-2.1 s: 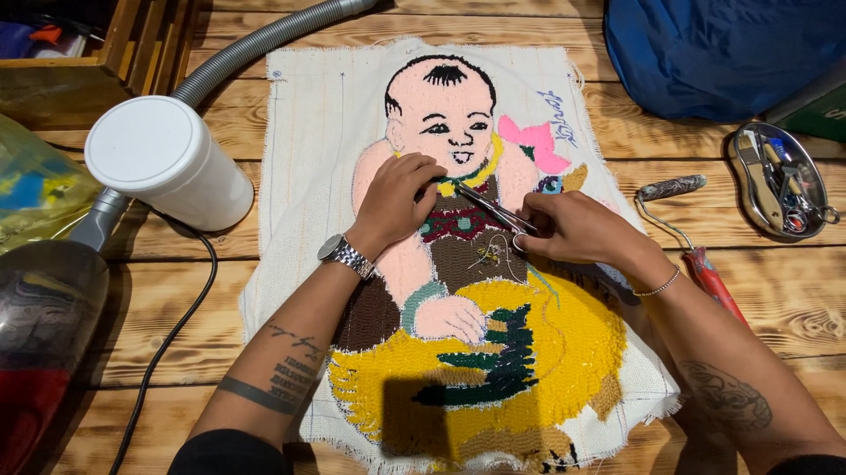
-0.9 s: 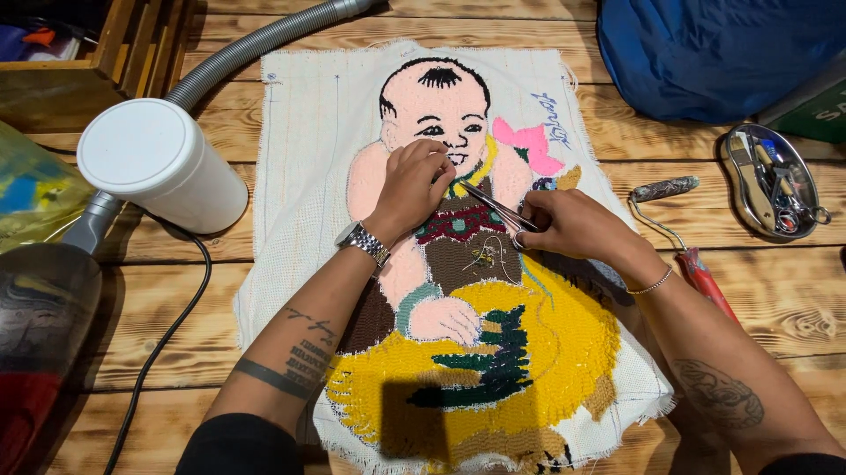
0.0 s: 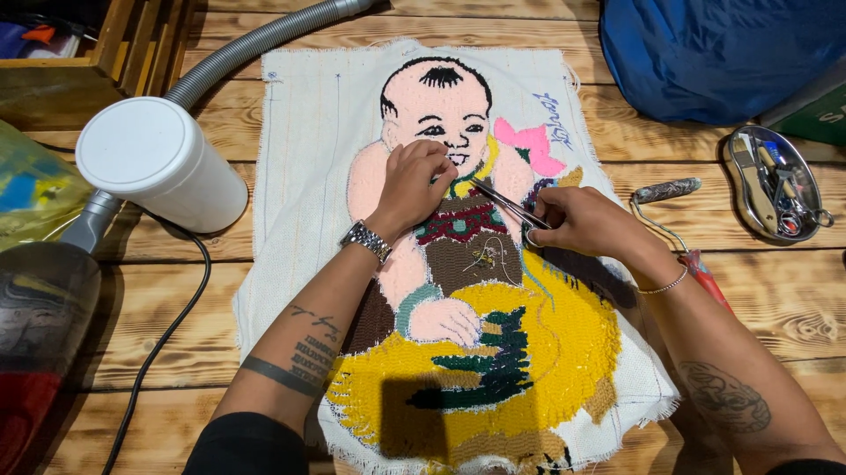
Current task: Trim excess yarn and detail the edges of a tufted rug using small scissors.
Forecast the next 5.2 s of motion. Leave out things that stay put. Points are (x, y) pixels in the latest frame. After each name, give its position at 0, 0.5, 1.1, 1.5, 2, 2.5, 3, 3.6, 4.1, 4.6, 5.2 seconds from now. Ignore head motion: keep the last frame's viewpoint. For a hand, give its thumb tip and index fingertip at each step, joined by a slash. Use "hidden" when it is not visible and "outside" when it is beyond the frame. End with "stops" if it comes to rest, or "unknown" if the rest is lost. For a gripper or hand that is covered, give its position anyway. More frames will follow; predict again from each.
small silver scissors: (510, 206) (532, 206) (545, 176) (531, 176) (547, 161) (551, 145) (546, 154) (519, 142) (506, 149) (498, 155) (500, 156)
left hand: (453, 173)/(450, 175) (484, 243)/(481, 244) (463, 235)/(462, 227) (447, 218)/(449, 206) (458, 238)/(470, 216) (479, 234)/(478, 218) (480, 227)/(470, 224) (460, 195)/(447, 170) (459, 194)/(447, 172) stops
right hand: (532, 239)/(544, 223) (548, 244)/(559, 240) (550, 225)/(546, 220) (540, 207)/(535, 223) (562, 160)/(532, 136) (567, 120)/(539, 139) (540, 150)/(542, 151) (498, 149)/(494, 151) (485, 161)/(483, 160) (479, 167)/(480, 165) (480, 167)/(480, 163)

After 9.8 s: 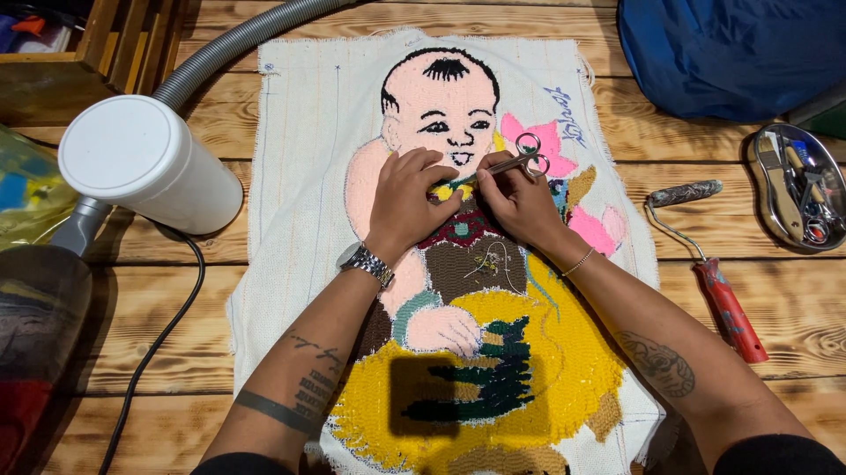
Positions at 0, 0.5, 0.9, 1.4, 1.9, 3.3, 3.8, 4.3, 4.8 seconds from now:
small silver scissors: (500, 168) (500, 168) (498, 169) (497, 170) (496, 169) (488, 163) (490, 161) (495, 165) (550, 124)
left hand: (458, 197)/(452, 178) (458, 196)/(452, 178) (456, 196)/(452, 178) (458, 196)/(452, 177) (458, 196)/(451, 175) (452, 192)/(432, 179) (449, 189)/(433, 178) (446, 190)/(434, 180) (444, 186)/(441, 179)
right hand: (481, 176)/(481, 171) (480, 177)/(481, 172) (479, 179)/(479, 175) (478, 178)/(479, 172) (478, 178)/(478, 174) (466, 172)/(463, 168) (469, 167)/(465, 165) (540, 133)/(506, 143) (582, 138)/(571, 147)

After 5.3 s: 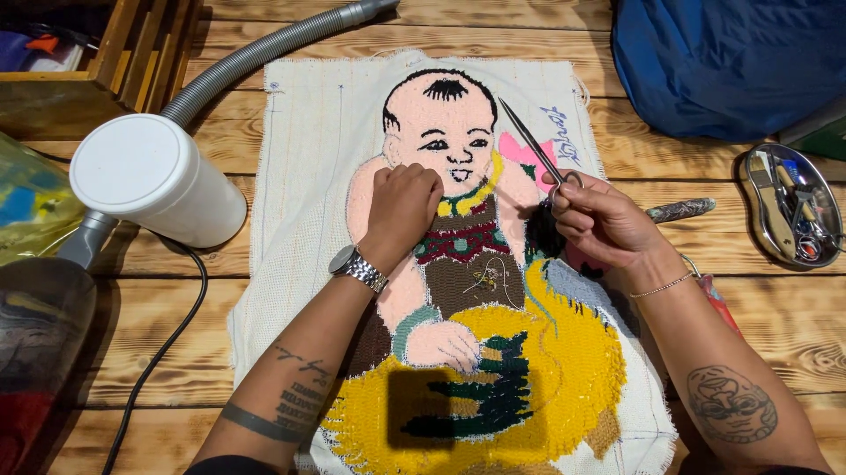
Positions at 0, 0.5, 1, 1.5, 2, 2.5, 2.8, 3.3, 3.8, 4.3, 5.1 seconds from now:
small silver scissors: (537, 149) (526, 168) (487, 215) (481, 214) (479, 214) (484, 213) (495, 213) (504, 209) (490, 206) (494, 204) (484, 201)
left hand: (438, 192)/(435, 193) (430, 203)/(433, 193) (440, 212)/(434, 192) (440, 212)/(433, 192) (440, 212)/(433, 193) (439, 212)/(434, 194) (437, 199)/(434, 193) (433, 186)/(429, 191) (476, 273)/(472, 273) (478, 269)/(473, 266) (434, 185)/(439, 179)
right hand: (569, 188)/(558, 185) (540, 203)/(522, 204) (519, 249)/(515, 225) (512, 240)/(513, 228) (514, 239)/(511, 226) (516, 239)/(517, 228) (517, 247)/(530, 233) (529, 246)/(534, 224) (516, 240)/(519, 223) (520, 237)/(527, 219) (515, 227)/(519, 211)

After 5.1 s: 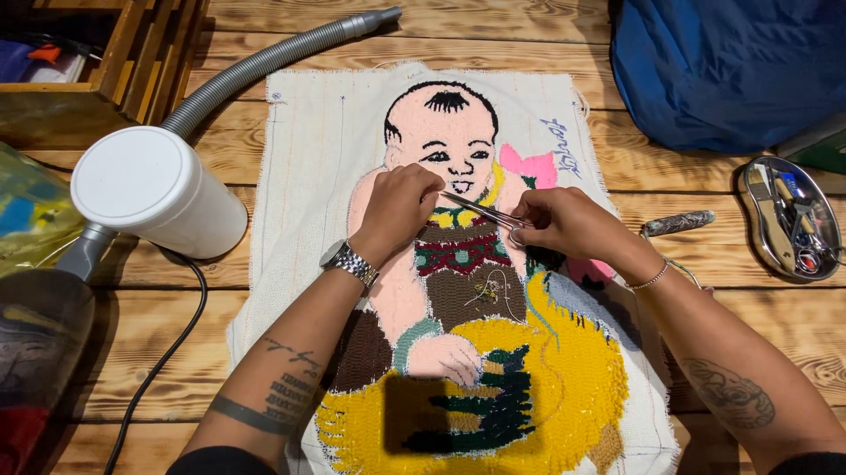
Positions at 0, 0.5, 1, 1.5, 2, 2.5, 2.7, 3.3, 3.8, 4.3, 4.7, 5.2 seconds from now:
small silver scissors: (484, 211) (489, 210) (513, 203) (519, 205) (514, 209) (474, 195) (463, 193) (456, 192) (457, 191) (470, 187) (501, 167) (506, 179)
left hand: (434, 194)/(439, 188) (435, 194)/(440, 189) (443, 192)/(441, 191) (485, 273)/(481, 269) (473, 258)/(463, 253) (411, 199)/(383, 155) (412, 199)/(380, 155) (412, 199)/(379, 155) (413, 199)/(380, 156) (413, 183)/(410, 170) (418, 176)/(416, 174) (495, 301)/(488, 299)
right hand: (515, 238)/(519, 222) (517, 236)/(522, 221) (536, 240)/(543, 220) (546, 244)/(547, 224) (539, 247)/(539, 227) (499, 222)/(491, 198) (495, 218)/(484, 196) (491, 212)/(475, 193) (490, 209)/(477, 193) (498, 212)/(492, 190) (527, 198)/(521, 192) (534, 207)/(531, 196)

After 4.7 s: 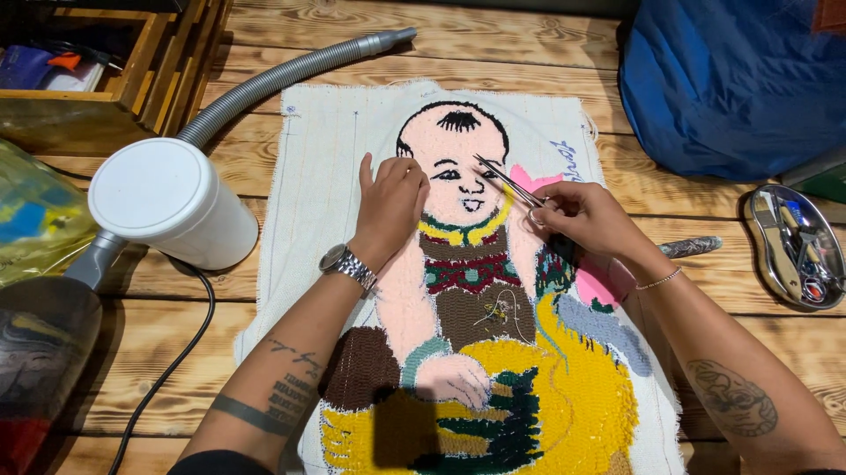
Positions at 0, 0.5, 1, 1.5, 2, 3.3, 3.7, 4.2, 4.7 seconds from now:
small silver scissors: (512, 185) (517, 197) (512, 203) (528, 189) (529, 187) (532, 184) (531, 187) (530, 189) (506, 172)
left hand: (428, 192)/(426, 189) (505, 321)/(497, 318) (482, 265)/(469, 243) (480, 219)/(448, 170) (478, 219)/(452, 170) (426, 189)/(390, 147) (427, 194)/(392, 157) (422, 183)/(392, 150) (418, 171)/(400, 139)
right hand: (537, 217)/(531, 210) (544, 226)/(540, 214) (539, 232)/(536, 220) (546, 224)/(545, 211) (548, 220)/(546, 211) (553, 217)/(550, 209) (552, 219)/(549, 211) (548, 218)/(545, 208) (521, 210)/(522, 195)

